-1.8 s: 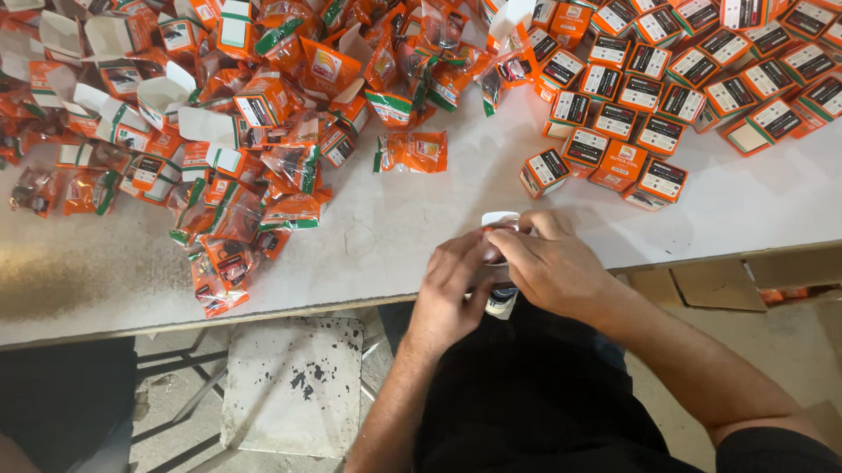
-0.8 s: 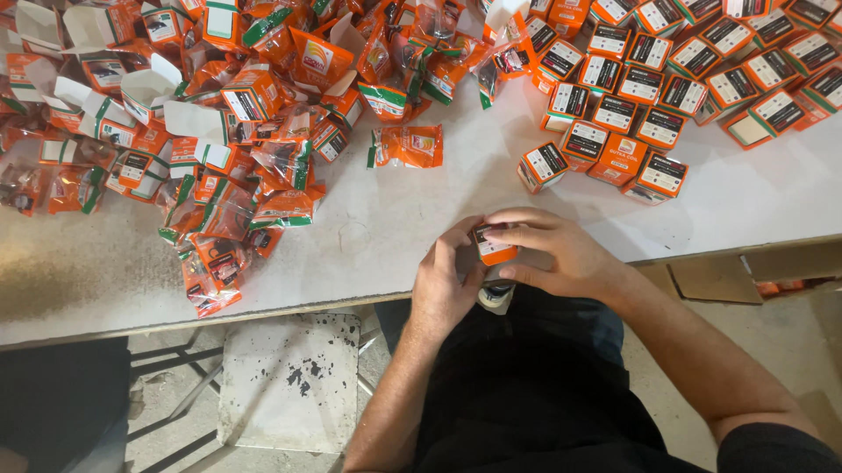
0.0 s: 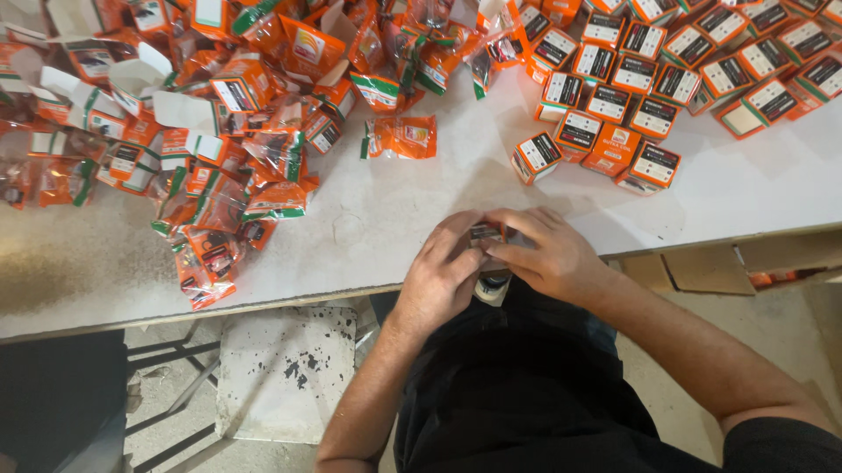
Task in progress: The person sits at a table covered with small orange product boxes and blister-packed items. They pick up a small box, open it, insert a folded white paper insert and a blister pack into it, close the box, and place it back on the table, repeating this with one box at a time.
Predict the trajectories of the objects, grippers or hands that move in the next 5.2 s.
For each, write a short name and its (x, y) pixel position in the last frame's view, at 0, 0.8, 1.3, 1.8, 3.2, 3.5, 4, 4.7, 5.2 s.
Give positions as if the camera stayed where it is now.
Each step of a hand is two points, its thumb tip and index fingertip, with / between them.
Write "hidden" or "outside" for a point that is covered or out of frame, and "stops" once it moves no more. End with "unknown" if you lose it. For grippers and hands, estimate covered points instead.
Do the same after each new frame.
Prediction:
small orange product box: (488, 242) (598, 183) stops
small orange product box: hidden hidden (293, 120) (467, 241) (476, 228) (480, 227) (486, 233) (485, 243) (521, 219)
orange and clear plastic packet: (276, 200) (427, 235) (466, 250) (514, 234) (481, 240) (483, 235) (490, 238) hidden hidden
left hand: (481, 262)/(481, 250) (359, 170)/(361, 151) (362, 139)/(314, 97) (453, 276)/(468, 251) (491, 258)/(468, 225) (488, 260)/(460, 222) (486, 264)/(487, 235) (489, 260)/(461, 240) (450, 260)/(455, 240)
right hand: (505, 266)/(488, 245) (433, 267)/(433, 231) (467, 257)/(458, 248) (491, 231)/(492, 212) (482, 240)/(484, 218) (491, 252)/(491, 224) (506, 257)/(508, 220) (491, 260)/(485, 236) (521, 243)/(513, 233)

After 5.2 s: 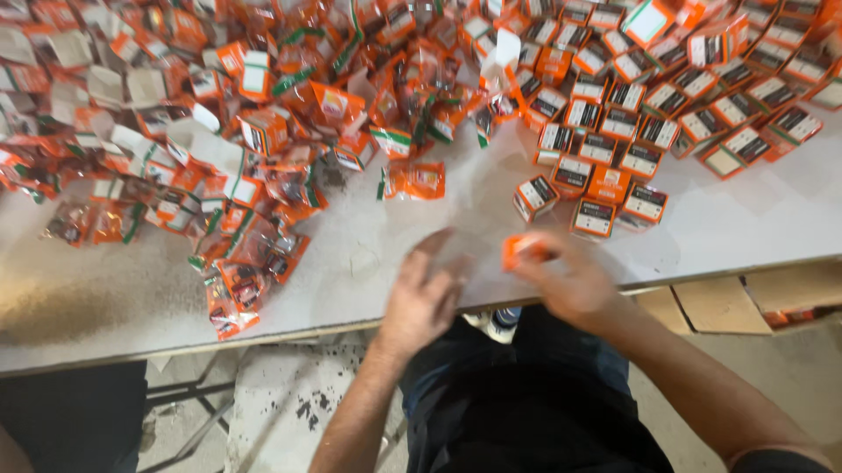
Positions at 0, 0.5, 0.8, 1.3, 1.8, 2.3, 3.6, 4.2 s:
small orange product box: (524, 252) (643, 99) stops
small orange product box: (353, 150) (353, 150) (354, 156) (474, 270) (480, 271) (480, 267) (469, 261) (468, 259)
orange and clear plastic packet: (413, 181) (445, 234) (492, 282) (497, 269) (495, 270) hidden (474, 265) (471, 261)
left hand: (457, 287)/(460, 268) (374, 192)/(387, 160) (383, 163)/(367, 148) (484, 289)/(464, 258) (488, 292)/(472, 285) (492, 288)/(470, 256) (482, 288)/(447, 263) (473, 283)/(455, 278)
right hand: (521, 270)/(513, 261) (450, 274)/(437, 228) (477, 288)/(486, 277) (482, 269)/(485, 257) (491, 264)/(485, 252) (495, 254)/(497, 244) (483, 275)/(472, 256) (475, 281)/(468, 251)

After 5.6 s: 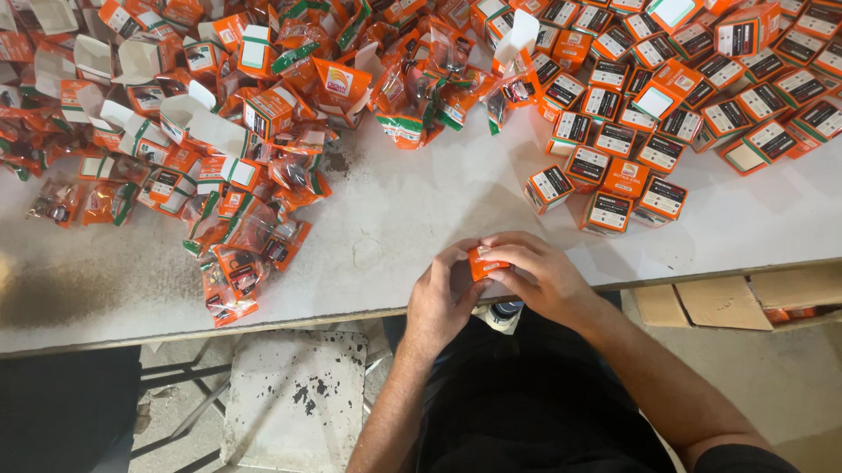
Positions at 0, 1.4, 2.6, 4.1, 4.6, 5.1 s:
small orange product box: (488, 263) (637, 116) stops
small orange product box: (514, 46) (514, 46) (517, 15) (492, 255) stops
orange and clear plastic packet: (228, 301) (233, 284) (501, 277) (546, 266) (504, 267) (493, 269)
orange and clear plastic packet: (242, 272) (245, 269) hidden (379, 203) stops
left hand: (489, 281)/(460, 253) (262, 278)/(223, 265) (508, 40)/(512, 32) (500, 279)/(478, 236) (502, 283)/(486, 243) (489, 284)/(480, 239)
right hand: (494, 277)/(484, 256) (637, 189)/(643, 172) (505, 280)/(490, 250) (535, 292)/(551, 242) (496, 265)/(492, 245) (489, 244)/(487, 234)

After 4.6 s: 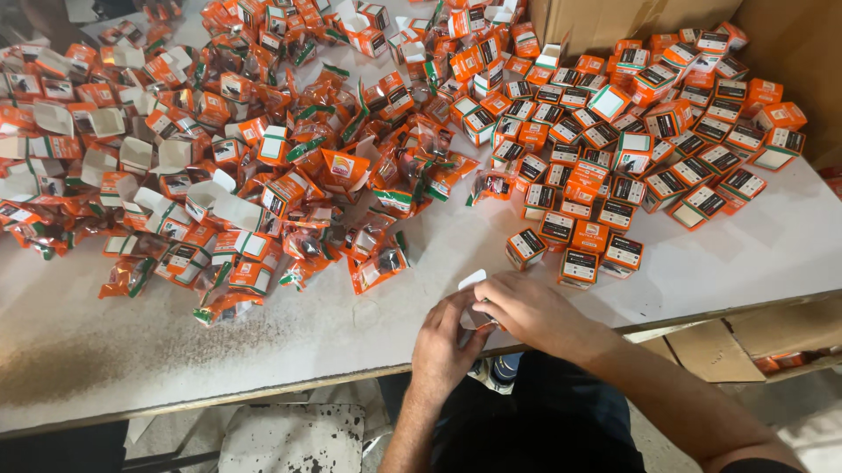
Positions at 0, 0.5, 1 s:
right hand: (482, 313)/(476, 295) (475, 296)/(473, 287) (492, 342)/(480, 296)

